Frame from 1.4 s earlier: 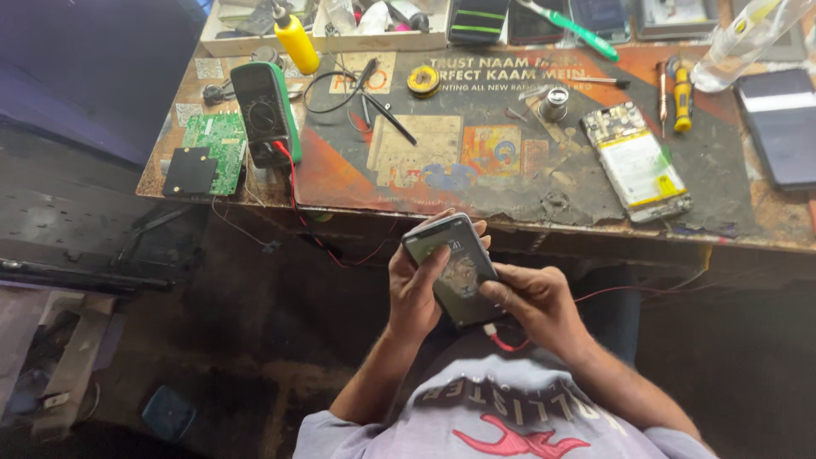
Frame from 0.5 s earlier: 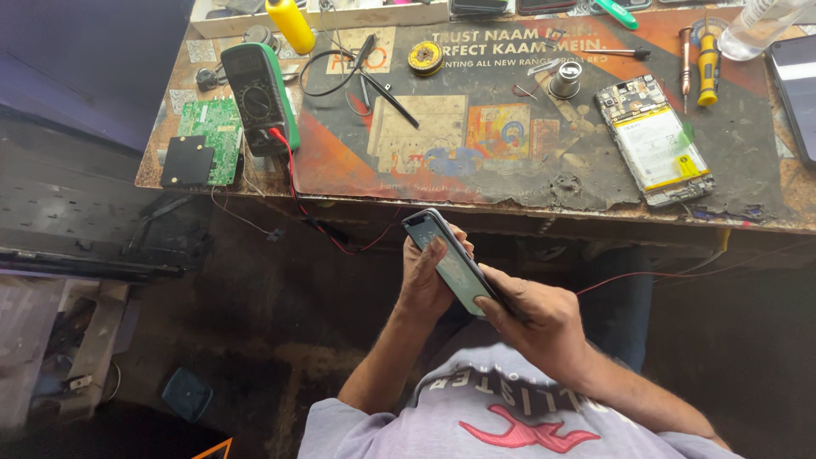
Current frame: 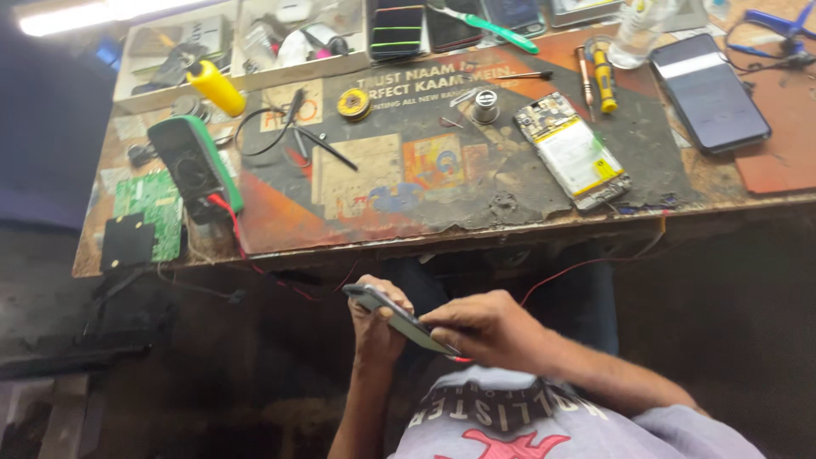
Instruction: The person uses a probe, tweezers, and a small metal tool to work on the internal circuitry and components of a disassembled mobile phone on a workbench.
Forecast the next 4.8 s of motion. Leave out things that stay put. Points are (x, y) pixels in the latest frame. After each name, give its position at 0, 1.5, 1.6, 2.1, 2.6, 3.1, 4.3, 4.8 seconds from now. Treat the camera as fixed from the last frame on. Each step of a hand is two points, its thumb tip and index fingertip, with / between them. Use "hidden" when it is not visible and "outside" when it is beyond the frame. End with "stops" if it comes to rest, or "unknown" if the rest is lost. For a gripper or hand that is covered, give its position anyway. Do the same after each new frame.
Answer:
black smartphone with lion wallpaper: (402, 320) (403, 328) (401, 322) (392, 319) (389, 315) (388, 313) (392, 308) (402, 292)
thin metal tool with dark handle: (518, 77) hidden hidden (444, 304) (441, 317) (441, 319) (450, 306) (461, 263)
red charging cable: (561, 272) (527, 278) (516, 274) (513, 279) (495, 276) (484, 277) (495, 270) (439, 340)
left hand: (388, 309)/(383, 291) (382, 317)/(383, 297) (379, 311)/(377, 292) (371, 305)/(373, 286) (373, 302)/(374, 286) (379, 300)/(378, 285) (395, 295)/(386, 276) (412, 265)/(405, 254)
right hand: (439, 331)/(425, 313) (528, 38)/(518, 26) (543, 102)/(532, 97) (429, 315)/(423, 295) (426, 321)/(435, 307) (424, 321)/(438, 305) (436, 305)/(448, 294) (460, 262)/(463, 257)

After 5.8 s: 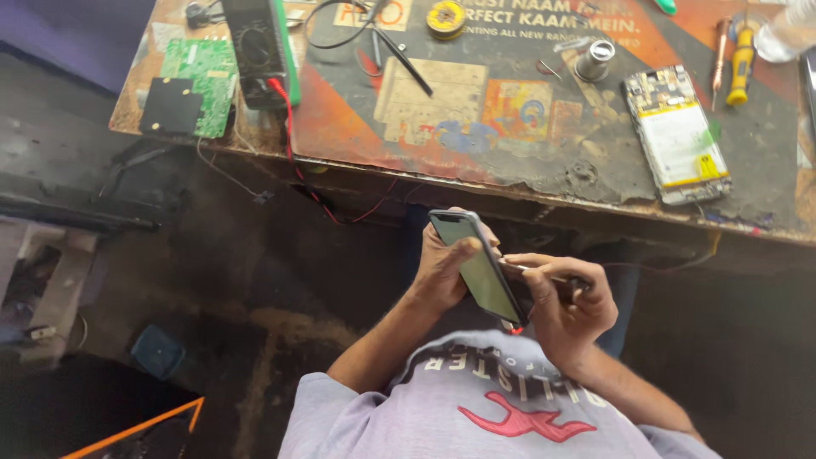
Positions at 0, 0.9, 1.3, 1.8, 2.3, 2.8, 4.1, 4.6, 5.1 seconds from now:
black smartphone with lion wallpaper: (478, 266) (480, 270) (479, 271) (484, 270) (486, 272) (487, 273) (471, 104) (482, 124) (481, 132)
red charging cable: (520, 330) (579, 279) (577, 279) (581, 277) (582, 278) (582, 279) (564, 256) (530, 259) (537, 262)
left hand: (473, 241)/(478, 231) (456, 265)/(465, 247) (459, 263)/(466, 246) (469, 268)/(471, 248) (469, 269)/(472, 250) (471, 271)/(474, 250) (494, 60)/(477, 48) (514, 91)/(484, 76) (508, 81)/(464, 85)
right hand: (535, 274)/(550, 265) (498, 311)/(528, 305) (495, 313)/(514, 306) (502, 310)/(524, 303) (507, 313)/(537, 309) (507, 311)/(535, 306) outside outside (800, 181)/outside

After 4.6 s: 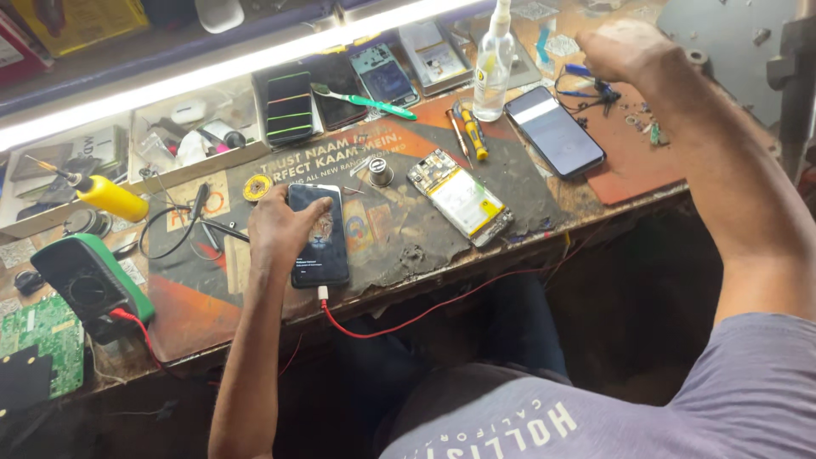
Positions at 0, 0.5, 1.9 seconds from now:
black smartphone with lion wallpaper: (318, 235) (321, 241) (328, 219)
large dark smartphone with white call screen: (555, 131) (547, 123) (340, 308)
left hand: (328, 199)/(301, 197) (319, 195)/(289, 210) (310, 334)/(381, 261)
right hand: (596, 62)/(593, 50) (546, 169)/(586, 103) (424, 377)/(415, 315)

